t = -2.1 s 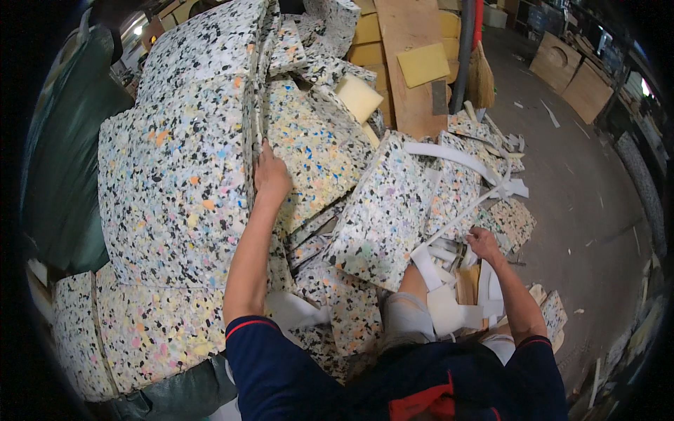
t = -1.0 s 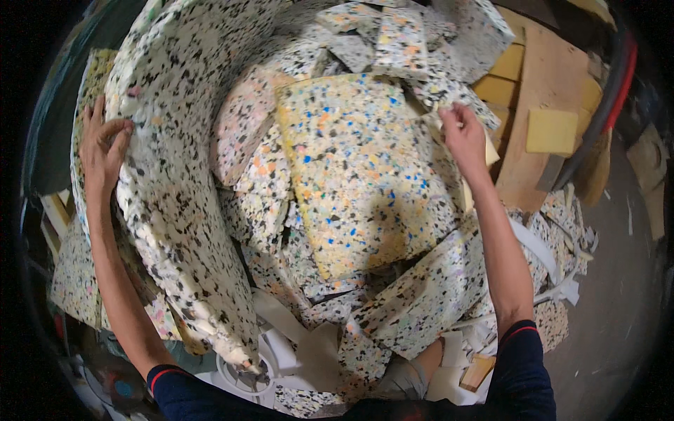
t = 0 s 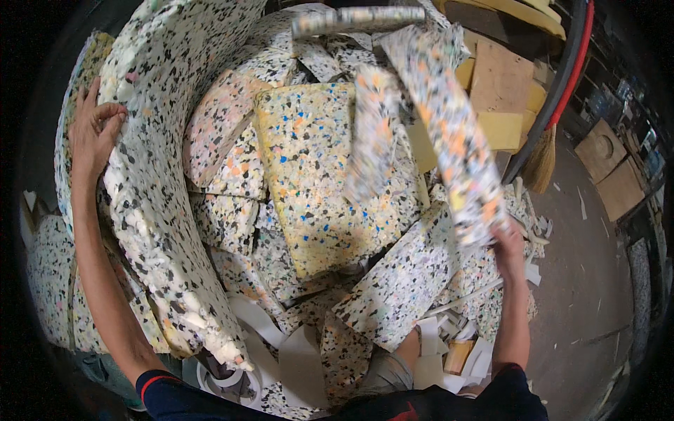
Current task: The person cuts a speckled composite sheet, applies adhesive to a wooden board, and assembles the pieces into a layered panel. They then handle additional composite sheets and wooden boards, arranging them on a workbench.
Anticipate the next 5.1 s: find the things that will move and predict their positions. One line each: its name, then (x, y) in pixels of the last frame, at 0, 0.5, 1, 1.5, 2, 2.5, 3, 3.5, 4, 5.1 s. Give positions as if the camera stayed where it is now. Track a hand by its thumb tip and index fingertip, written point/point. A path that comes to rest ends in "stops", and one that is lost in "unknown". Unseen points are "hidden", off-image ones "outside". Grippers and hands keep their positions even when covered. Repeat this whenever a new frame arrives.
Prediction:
large speckled foam sheets: (147, 158) (149, 152) (155, 150) (181, 165) (190, 169) (192, 158) (164, 137) (190, 111) (191, 118) (167, 164)
rectangular speckled foam piece: (358, 19) (382, 133) (417, 160) (415, 178) (424, 193) (357, 278) (367, 306) stops
long speckled foam strip: (453, 137) (443, 196) (429, 293) (429, 293) (429, 293) (429, 293) (436, 194) (443, 187) (451, 188) (391, 187)
left hand: (113, 116)/(111, 112) (117, 111)/(115, 97) (132, 106)/(129, 87) (175, 104)/(177, 99) (194, 113)/(197, 106) (195, 119)/(199, 112) (215, 129)/(222, 120) (244, 139)/(247, 132) (251, 144)/(261, 129) (162, 117)/(175, 86)
right hand: (495, 226)/(492, 209) (441, 294)/(448, 289) (440, 259)/(449, 254) (430, 212)/(454, 203) (446, 193)/(448, 188) (382, 254)/(380, 247) (431, 208)/(464, 198) (442, 216)/(462, 213) (473, 207)/(462, 203) (436, 119)/(416, 114)

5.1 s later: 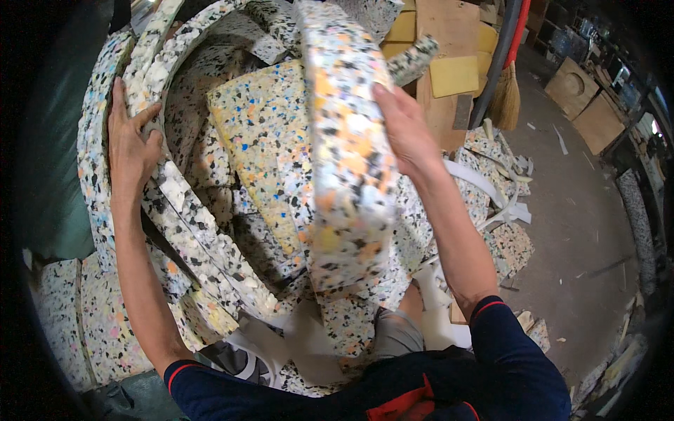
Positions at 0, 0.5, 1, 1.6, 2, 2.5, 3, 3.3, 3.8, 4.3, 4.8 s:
large speckled foam sheets: (158, 174) (179, 182) (179, 195) (142, 195) (147, 199) (174, 179) (167, 126) (168, 112) (239, 216) (185, 177) (185, 177)
rectangular speckled foam piece: (351, 227) (351, 227) (348, 231) (344, 233) (346, 233) (417, 213) (526, 246) (533, 305) (493, 351) (486, 376) (487, 373)
long speckled foam strip: (351, 147) (295, 169) (356, 165) stops
left hand: (146, 133)/(152, 104) (172, 131)/(179, 105) (184, 130)/(189, 104) (197, 130)/(204, 108) (207, 133)/(215, 110) (246, 136)/(241, 129) (270, 131)/(244, 122) (259, 131)/(232, 119) (260, 122)/(235, 106) (316, 179)/(302, 152) (381, 378)/(382, 370)
right hand: (375, 87)/(359, 86) (306, 167)/(312, 155) (359, 197)/(374, 190) (350, 205)/(374, 190) (360, 198)/(367, 196) (455, 199)/(463, 195) (550, 248)/(543, 237) (555, 297)/(542, 285) (507, 355)/(502, 350) (491, 381)/(490, 387) (462, 391)/(461, 394)

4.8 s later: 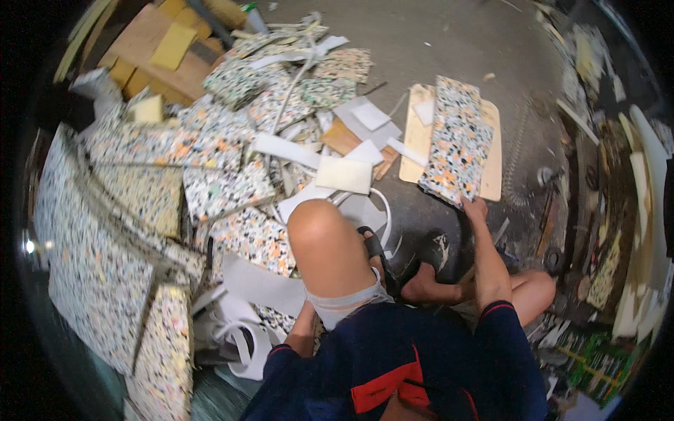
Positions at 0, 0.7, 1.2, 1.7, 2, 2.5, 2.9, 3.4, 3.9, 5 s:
rectangular speckled foam piece: (456, 158) (454, 142) (430, 179) (413, 188) (422, 191) (428, 191) (451, 190) (460, 188) (457, 188) (444, 193)
bunch of white foam offcuts: (326, 179) (326, 179) (326, 179) (326, 179) (326, 179) (326, 179) (326, 179) (325, 183) (309, 169) (293, 159)
left hand: (333, 250)/(334, 244) (334, 262)/(343, 258) (316, 261)/(322, 259) (331, 241)/(336, 239) (334, 239)/(338, 238) (337, 244)/(340, 243) (341, 224)/(340, 222) (369, 202)/(367, 200) (299, 194)/(297, 195) (290, 213)/(279, 207)
right hand: (461, 196)/(469, 201) (471, 164)/(468, 167) (431, 204)/(436, 203) (432, 193)/(427, 195) (452, 193)/(445, 195) (445, 217)/(444, 218) (481, 208)/(477, 207) (482, 218)/(480, 224) (474, 217)/(472, 228) (448, 222)/(452, 228)

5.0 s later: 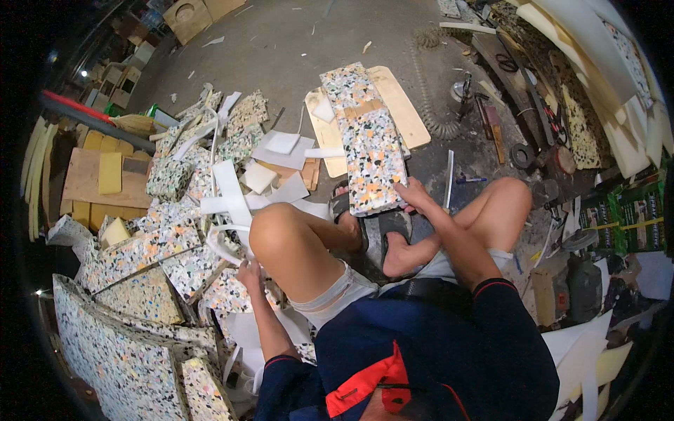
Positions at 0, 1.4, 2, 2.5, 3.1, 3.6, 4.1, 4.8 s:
rectangular speckled foam piece: (374, 161) (302, 165) (326, 146) (356, 143) (335, 119) (357, 128) (350, 116) (321, 121)
oblong speckled foam panel: (349, 87) (353, 98) (387, 73) (397, 68) stops
grooved wooden board: (363, 108) (374, 134) (407, 99) (417, 100) (415, 100) (415, 100) (415, 100) (421, 101)
bunch of white foam offcuts: (234, 210) (243, 188) (243, 188) (243, 188) (243, 188) (243, 188) (243, 188) (270, 222)
short white foam strip: (324, 153) (324, 153) (324, 153) (324, 153) (318, 132) (341, 101) (243, 118) hidden
flat white foam rectangle: (324, 111) (324, 111) (324, 111) (324, 111) (324, 111) (324, 111) (241, 112) hidden
left hand: (257, 257)/(247, 257) (289, 177)/(285, 173) (313, 164)/(315, 161) (331, 158)/(327, 146) (316, 148)/(313, 146) (333, 119)/(328, 115) (247, 140)/(242, 146) (327, 229)/(327, 228)
right hand: (392, 184)/(403, 187) (385, 144)/(408, 142) (419, 106)/(441, 98) (429, 109)/(441, 100) (381, 149)/(383, 143) (403, 160)/(406, 158) (402, 142)/(395, 144) (430, 119)/(446, 111)

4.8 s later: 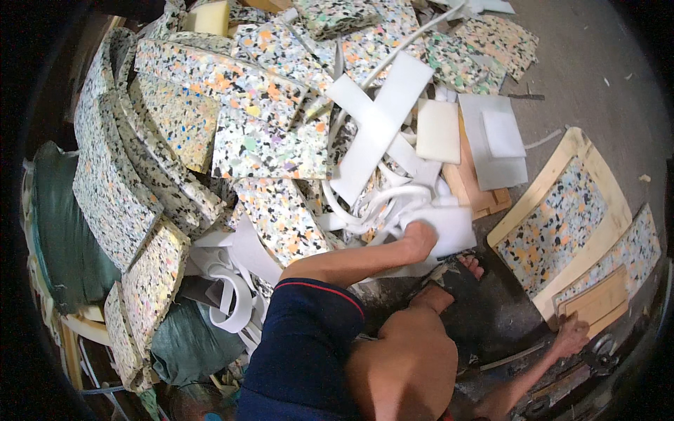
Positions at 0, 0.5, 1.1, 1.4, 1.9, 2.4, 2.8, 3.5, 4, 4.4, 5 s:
grooved wooden board: (595, 303) (595, 306) (567, 245) (555, 236) (555, 233) (548, 240) (545, 244) (543, 241) (546, 241) (552, 233) (550, 232)
bunch of white foam offcuts: (384, 184) (411, 165) (413, 158) stops
left hand: (418, 247)/(420, 243) (459, 246)/(456, 239) (484, 234)/(485, 227) (496, 237)/(497, 233) (502, 240)/(500, 232) (516, 223)/(509, 221) (523, 227)/(509, 219) (521, 222)/(512, 213) (518, 221)/(509, 212) (521, 223)/(523, 210) (523, 227)/(516, 205)
right hand: (576, 313)/(585, 325) (586, 330)/(592, 336) (559, 270)/(580, 270) (545, 256)/(564, 256) (544, 254)/(563, 254) (539, 252)/(555, 249) (534, 245)/(557, 246) (533, 240)/(556, 242) (535, 245)/(558, 245) (537, 254)/(559, 250) (538, 258)/(559, 251)

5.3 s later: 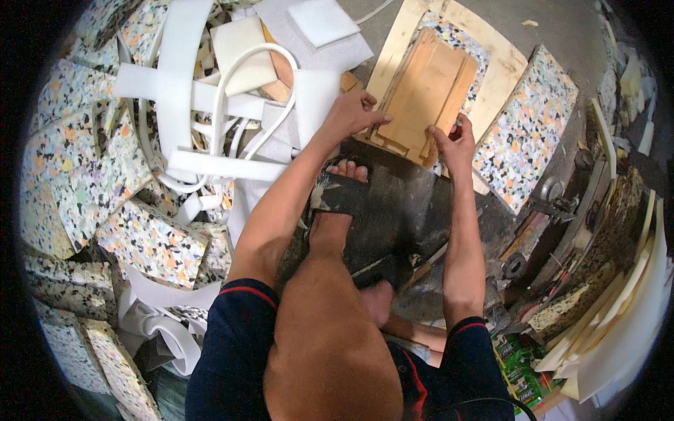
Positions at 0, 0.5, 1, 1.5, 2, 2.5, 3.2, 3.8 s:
grooved wooden board: (424, 98) (424, 98) (410, 94) (410, 91) (411, 92) (417, 93) stops
blue marker pen: (470, 254) (470, 254) (470, 254) (470, 257) (468, 260) (463, 243) (452, 226) (432, 169)
left hand: (387, 119)/(368, 100) (384, 118)/(371, 108) (378, 100)/(367, 84) (408, 91)/(384, 63) (410, 87)/(392, 65) (416, 87)/(399, 66) (420, 90)/(402, 69) (414, 87)/(398, 65)
right hand: (430, 128)/(452, 113) (427, 129)/(450, 115) (454, 224)/(463, 220) (454, 246)/(455, 243) (453, 257)/(456, 252) (459, 248)/(463, 249) (449, 229)/(456, 226) (427, 159)/(430, 158)

